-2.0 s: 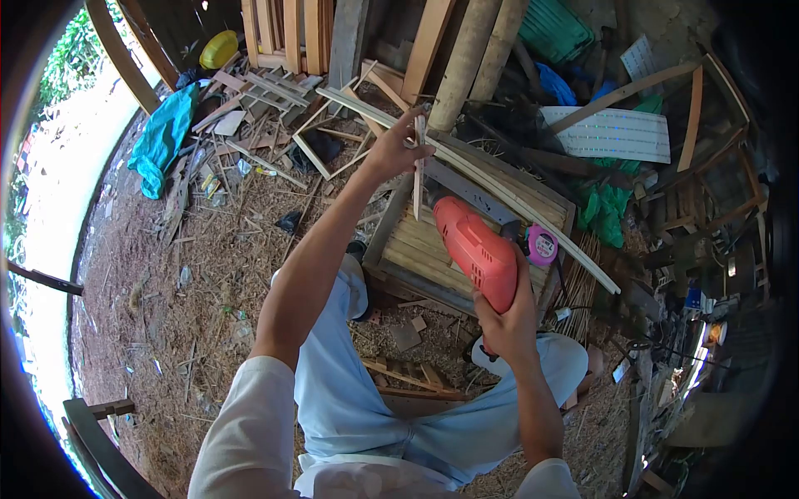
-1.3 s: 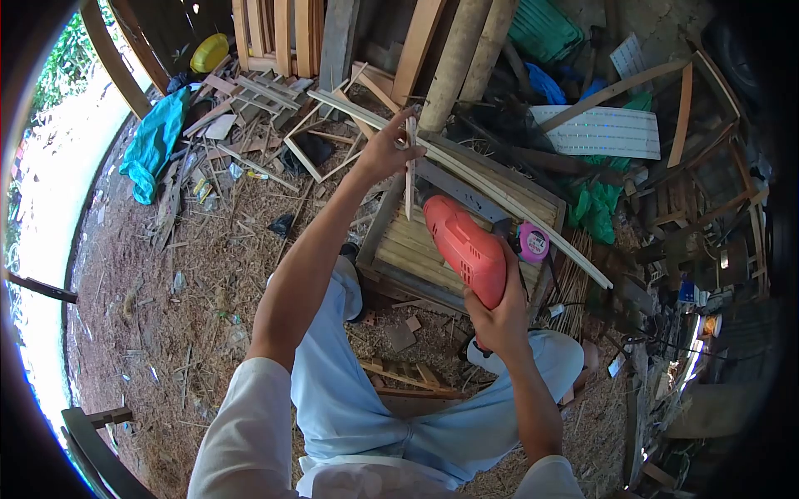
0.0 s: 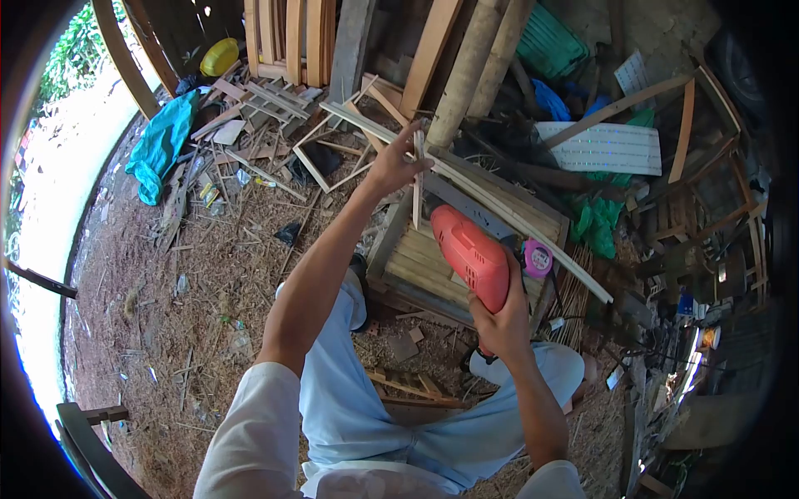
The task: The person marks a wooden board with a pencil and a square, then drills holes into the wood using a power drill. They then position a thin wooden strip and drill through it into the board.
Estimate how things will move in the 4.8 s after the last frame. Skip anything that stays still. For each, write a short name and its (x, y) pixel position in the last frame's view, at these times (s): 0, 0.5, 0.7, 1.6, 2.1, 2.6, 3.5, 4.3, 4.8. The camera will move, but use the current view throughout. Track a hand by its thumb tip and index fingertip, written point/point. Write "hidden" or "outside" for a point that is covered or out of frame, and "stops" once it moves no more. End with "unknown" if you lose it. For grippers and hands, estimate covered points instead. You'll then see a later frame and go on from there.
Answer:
red power drill: (471, 256) (471, 251) (469, 249) (500, 261) (566, 235) (595, 216) (537, 259) (529, 257) (520, 243)
short thin wooden strip: (419, 180) (418, 179) (417, 178) (418, 180) (422, 170) (452, 250) (434, 261) stops
left hand: (432, 163)/(421, 123) (430, 160)/(419, 123) (429, 160)/(417, 122) (431, 162)/(416, 119) (412, 146)/(393, 130) (442, 237)/(416, 228) (422, 258)/(428, 253) (434, 263)/(437, 258) (436, 263)/(439, 257)
right hand: (479, 294)/(505, 242) (482, 287)/(503, 234) (482, 284)/(500, 230) (506, 302)/(529, 249) (569, 289)/(581, 234) (601, 259)/(615, 204) (555, 295)/(554, 240) (546, 286)/(544, 238) (541, 269)/(529, 227)

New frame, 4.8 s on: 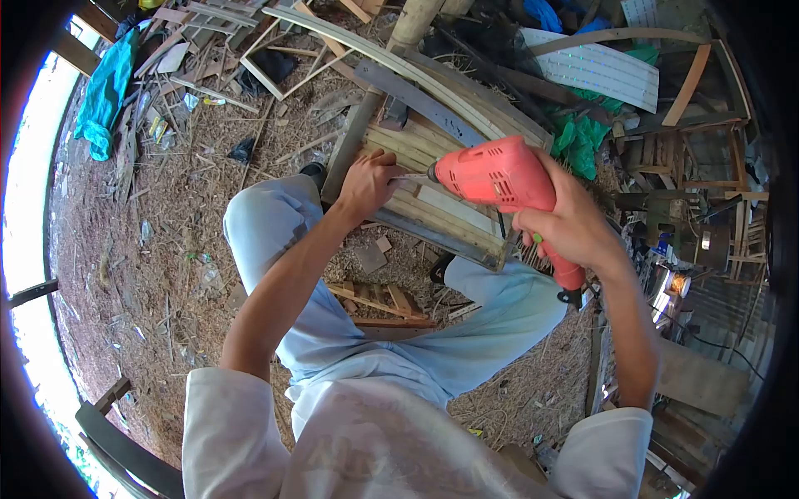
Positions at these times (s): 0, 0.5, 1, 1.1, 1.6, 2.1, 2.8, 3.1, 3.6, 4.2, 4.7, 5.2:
red power drill: (499, 176) (484, 177) (481, 173) (483, 173) (484, 172) (481, 169) (488, 167) (520, 170) (509, 190) (506, 194) stops
short thin wooden strip: (401, 180) (403, 183) (405, 181) (405, 180) (404, 181) (405, 181) (407, 177) (413, 184) (418, 184) stops
left hand: (399, 179)/(402, 172) (401, 180)/(403, 170) (397, 179)/(402, 174) (397, 178)/(402, 173) (398, 177)/(402, 172) (398, 177)/(403, 170) (397, 178)/(404, 167) (402, 183)/(408, 174) (408, 185)/(411, 177) stops
right hand: (523, 213)/(512, 156) (513, 217)/(503, 148) (511, 209)/(499, 153) (507, 208)/(496, 152) (507, 206)/(491, 148) (501, 202)/(488, 152) (509, 202)/(500, 145) (545, 217)/(537, 140) (532, 229)/(526, 171) (527, 234)/(522, 177) (519, 232)/(519, 178) (519, 233)/(517, 176)

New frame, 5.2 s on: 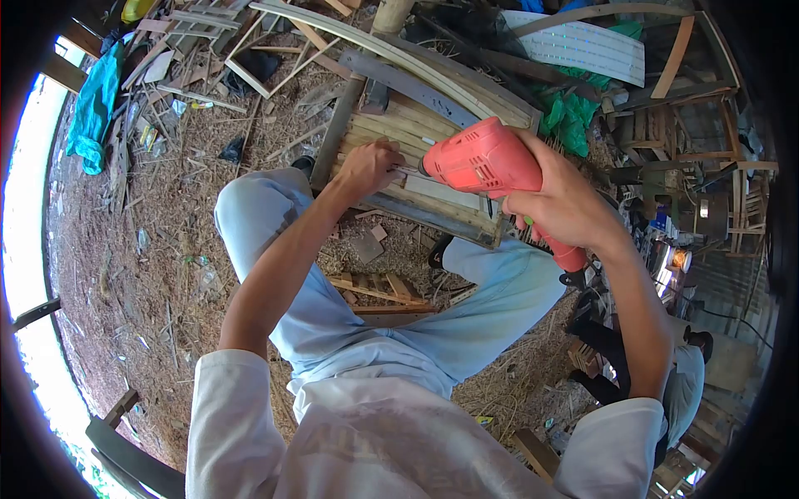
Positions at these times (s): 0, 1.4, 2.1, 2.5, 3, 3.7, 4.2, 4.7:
red power drill: (486, 160) (483, 158) (484, 156) (483, 156) (478, 155) (470, 152) stops
right hand: (506, 196)/(501, 142) (509, 196)/(499, 137) (507, 194)/(500, 139) (507, 189)/(499, 137) (505, 192)/(487, 134) (497, 187)/(478, 131) stops

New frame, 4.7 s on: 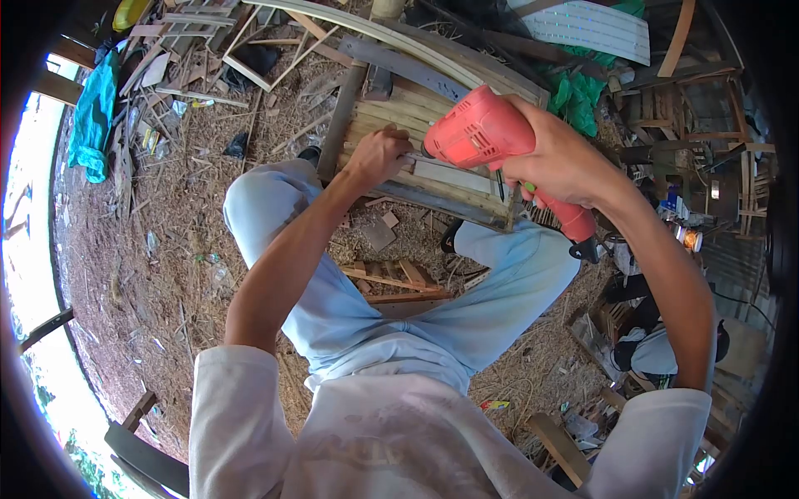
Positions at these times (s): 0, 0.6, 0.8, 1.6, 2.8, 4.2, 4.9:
red power drill: (483, 132) (476, 133) (476, 133) (473, 130) (553, 152) (513, 153) (509, 154)
right hand: (510, 167)/(490, 118) (503, 167)/(485, 119) (503, 168)/(484, 119) (502, 156)/(481, 109) (574, 196)/(570, 132) (538, 196)/(530, 134) (534, 194)/(530, 132)

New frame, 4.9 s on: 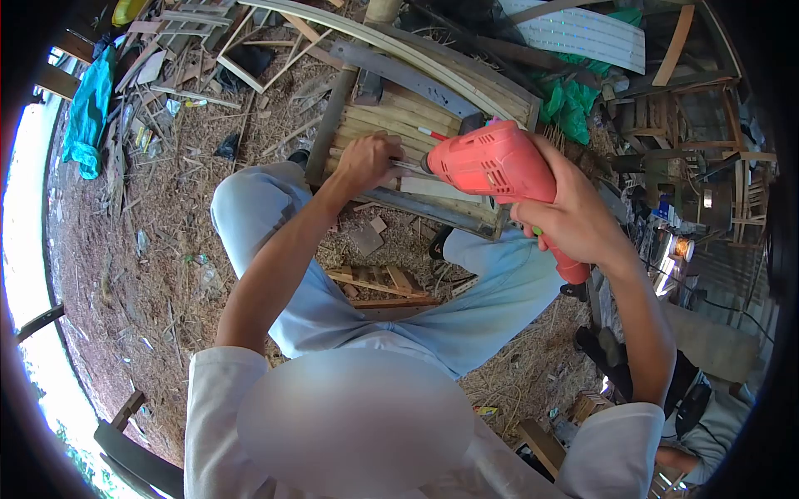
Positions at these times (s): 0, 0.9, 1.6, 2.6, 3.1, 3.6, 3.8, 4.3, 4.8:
red power drill: (494, 162) (489, 161) (491, 161) (487, 164) (487, 159) (483, 151) (479, 146) (478, 155) (474, 151)
right hand: (518, 204)/(516, 141) (518, 202)/(511, 137) (518, 206)/(512, 139) (512, 206)/(498, 144) (512, 193)/(501, 134) (512, 187)/(487, 122) stops

